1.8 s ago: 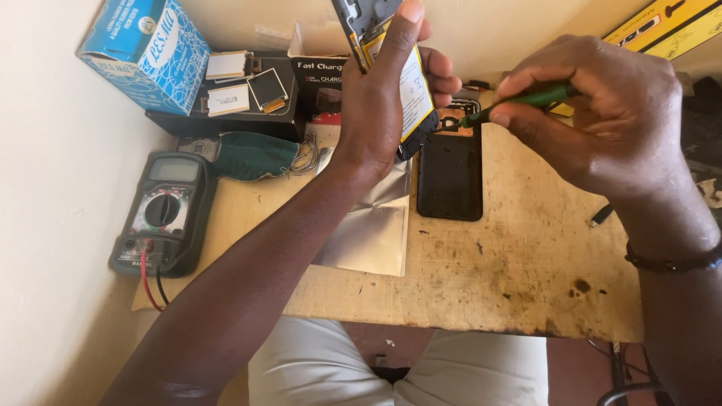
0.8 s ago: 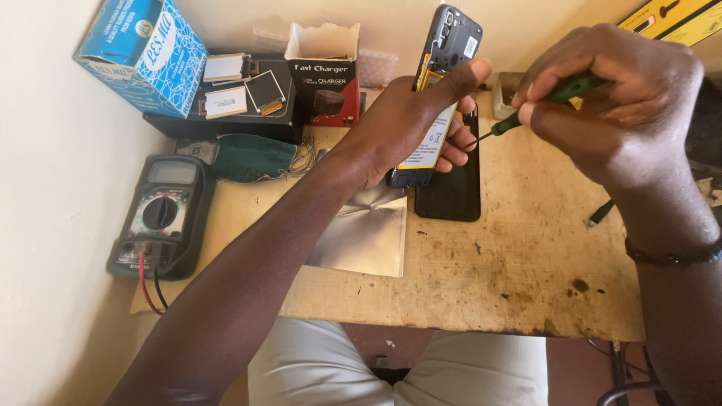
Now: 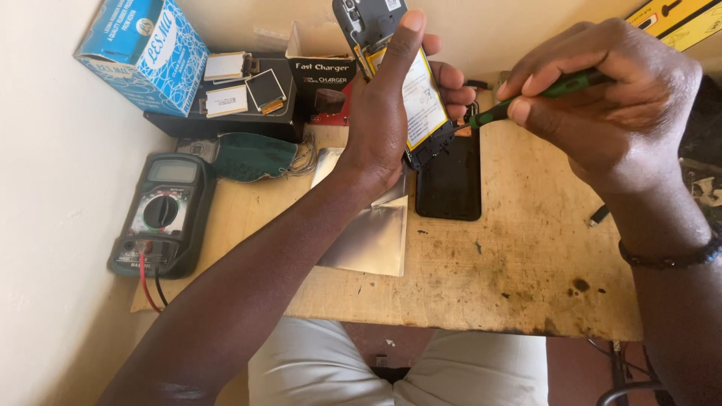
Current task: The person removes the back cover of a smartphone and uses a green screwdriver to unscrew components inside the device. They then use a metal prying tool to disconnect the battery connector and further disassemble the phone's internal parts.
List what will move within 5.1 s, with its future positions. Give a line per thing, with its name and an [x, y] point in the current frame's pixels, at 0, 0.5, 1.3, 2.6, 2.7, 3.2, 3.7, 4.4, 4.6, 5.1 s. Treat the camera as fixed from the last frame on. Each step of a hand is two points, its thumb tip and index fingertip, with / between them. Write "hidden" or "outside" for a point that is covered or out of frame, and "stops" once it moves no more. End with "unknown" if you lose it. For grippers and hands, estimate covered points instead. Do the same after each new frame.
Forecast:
opened smartphone with yellow-edged battery: [406, 81] [395, 76] [398, 73] [405, 74] [413, 77] [428, 94] [410, 84] [391, 75] stops
green screwdriver: [528, 101] [506, 107] [504, 104] [529, 92] [527, 97] [538, 100] [529, 105] [500, 111] [499, 111] [492, 122]
small black plastic speaker cover: [432, 145] [419, 139] [417, 139] [412, 143] [406, 150] [416, 171] [428, 150] [415, 139] stops
left hand: [411, 20]/[438, 46] [389, 16]/[418, 40] [397, 17]/[424, 42] [422, 17]/[438, 48] [448, 28]/[451, 69] [460, 45]/[464, 103] [414, 18]/[443, 54] [384, 16]/[415, 42] stops
right hand: [498, 100]/[535, 91] [491, 95]/[508, 86] [499, 99]/[492, 90] [504, 103]/[537, 74] [516, 100]/[525, 82] [518, 105]/[538, 87] [499, 122]/[535, 95] [489, 122]/[489, 82] [486, 124]/[488, 70] [488, 117]/[479, 97]

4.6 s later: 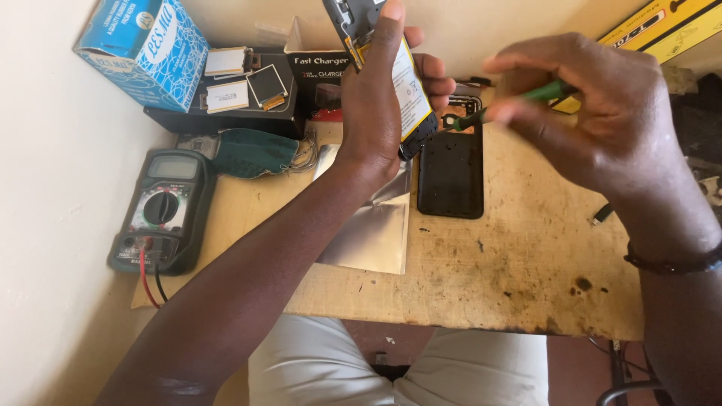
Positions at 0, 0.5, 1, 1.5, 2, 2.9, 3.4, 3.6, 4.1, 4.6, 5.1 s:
green screwdriver: [504, 107] [496, 118] [492, 117] [492, 120] [503, 113] [502, 112] [504, 105] [500, 108] [520, 102] [518, 104] [512, 108]
left hand: [391, 11]/[421, 39] [391, 10]/[422, 37] [388, 11]/[421, 37] [389, 11]/[423, 35] [392, 9]/[425, 37] [397, 8]/[427, 36] [402, 9]/[431, 38] [401, 10]/[430, 39] [413, 4]/[435, 40] [409, 4]/[437, 40] [404, 5]/[434, 44]
right hand: [490, 120]/[493, 65] [492, 114]/[483, 93] [487, 118]/[476, 100] [489, 111]/[480, 99] [497, 98]/[492, 87] [497, 96]/[496, 90] [483, 137]/[493, 86] [486, 109]/[496, 95] [498, 109]/[522, 90] [496, 112]/[522, 98] [493, 114]/[522, 99]

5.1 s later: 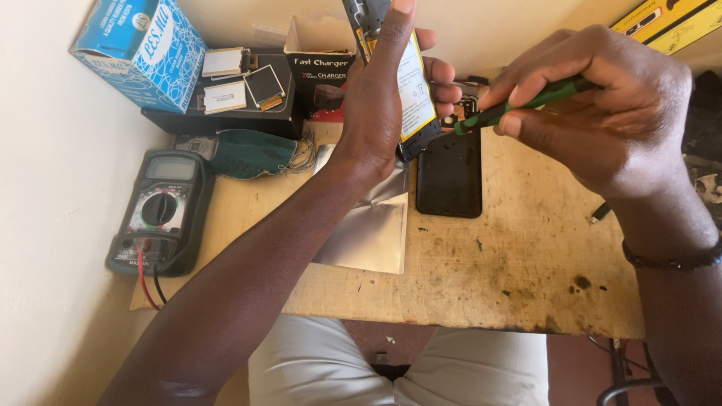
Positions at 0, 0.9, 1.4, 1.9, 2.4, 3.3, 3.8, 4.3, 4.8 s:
green screwdriver: [510, 108] [497, 122] [499, 115] [490, 124] [489, 120] [496, 117] [500, 106] [495, 106] [520, 102]
left hand: [401, 5]/[432, 44] [390, 11]/[427, 47] [390, 11]/[427, 49] [387, 9]/[424, 47] [388, 9]/[425, 47] [393, 11]/[425, 45] [395, 11]/[428, 47] [393, 8]/[426, 45] [397, 5]/[426, 45]
right hand: [491, 114]/[520, 99] [492, 125]/[503, 131] [485, 123]/[507, 113] [492, 114]/[487, 102] [490, 112]/[477, 89] [499, 103]/[491, 95] [486, 122]/[504, 75] [480, 115]/[505, 88] [496, 109]/[528, 101]

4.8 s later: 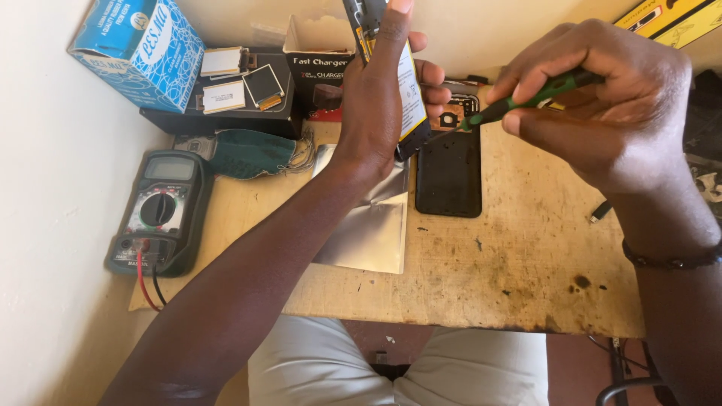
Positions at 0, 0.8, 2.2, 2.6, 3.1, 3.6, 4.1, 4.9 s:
opened smartphone with yellow-edged battery: [403, 70] [423, 86] [396, 73] [400, 74] [400, 73] [401, 73] [402, 75] [428, 89]
green screwdriver: [519, 103] [533, 105] [487, 136] [490, 134] [494, 129] [493, 132] [496, 118] [519, 110]
small black plastic speaker cover: [414, 139] [419, 163] [414, 139] [417, 141] [415, 139] [416, 139] [417, 140] [406, 164]
left hand: [396, 5]/[425, 45] [449, 27]/[465, 87] [389, 10]/[421, 40] [395, 14]/[423, 43] [394, 10]/[422, 40] [397, 10]/[422, 40] [397, 10]/[424, 40] [468, 47]/[470, 95]
right hand: [496, 109]/[527, 101] [507, 119]/[549, 103] [480, 130]/[476, 106] [495, 126]/[482, 106] [508, 125]/[492, 112] [487, 126]/[486, 115] [476, 153]/[497, 80] [511, 109]/[512, 99]

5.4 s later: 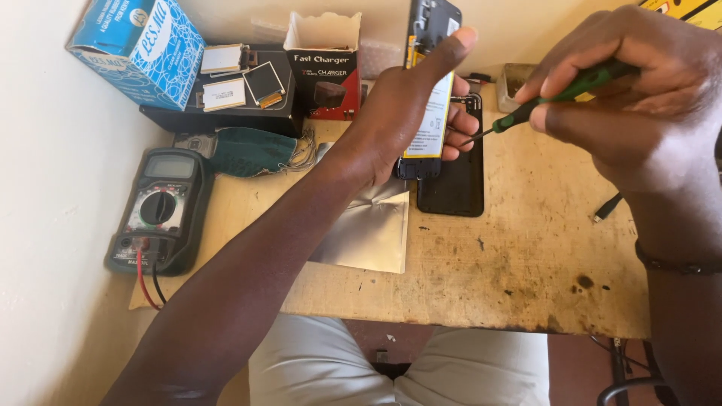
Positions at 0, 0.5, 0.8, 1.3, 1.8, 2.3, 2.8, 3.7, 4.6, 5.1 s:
opened smartphone with yellow-edged battery: [431, 90] [416, 77] [412, 76] [411, 73] [409, 70] [412, 72] [437, 94] [430, 77] [431, 93] [433, 96]
green screwdriver: [546, 103] [529, 114] [528, 115] [517, 120] [519, 109] [532, 106] [537, 102] [542, 128] hidden hidden
small black plastic speaker cover: [420, 168] [429, 150] [427, 148] [425, 144] [423, 139] [419, 143] [413, 173] [427, 161] [438, 161] [435, 162]
left hand: [467, 39]/[470, 98] [425, 11]/[453, 58] [415, 9]/[445, 56] [416, 10]/[441, 49] [411, 5]/[436, 41] [419, 6]/[441, 43] [486, 51]/[476, 110] [446, 9]/[486, 69] [432, 23]/[479, 82] [430, 22]/[480, 89]
right hand: [525, 109]/[554, 91] [502, 121]/[543, 115] [502, 117]/[540, 119] [497, 104]/[509, 99] [503, 120]/[525, 89] [510, 114]/[537, 92] [519, 107]/[531, 97] [532, 135]/[538, 123] [422, 182]/[433, 137] [416, 177]/[426, 146]

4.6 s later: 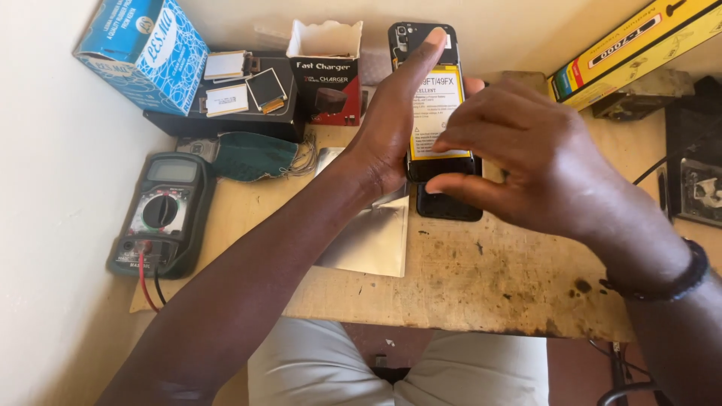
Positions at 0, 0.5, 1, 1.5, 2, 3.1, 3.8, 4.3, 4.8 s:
opened smartphone with yellow-edged battery: [433, 101] [435, 105] [433, 102] [425, 91] [415, 79] [431, 83] [426, 76] stops
small black plastic speaker cover: [440, 168] [437, 170] [430, 170] [462, 130] [483, 177] [444, 200] stops
left hand: [434, 35]/[480, 91] [433, 34]/[481, 98] [429, 33]/[481, 93] [433, 29]/[473, 83] [424, 15]/[458, 63] [411, 3]/[476, 73] [384, 11]/[455, 56] [379, 11]/[451, 52] [381, 8]/[438, 66]
right hand: [424, 189]/[436, 146] [419, 184]/[429, 154] [413, 176]/[430, 159] [466, 100]/[469, 110] [467, 149]/[470, 164] [509, 47]/[464, 87] [480, 70]/[480, 57] [460, 128]/[443, 130] [455, 135]/[458, 148]

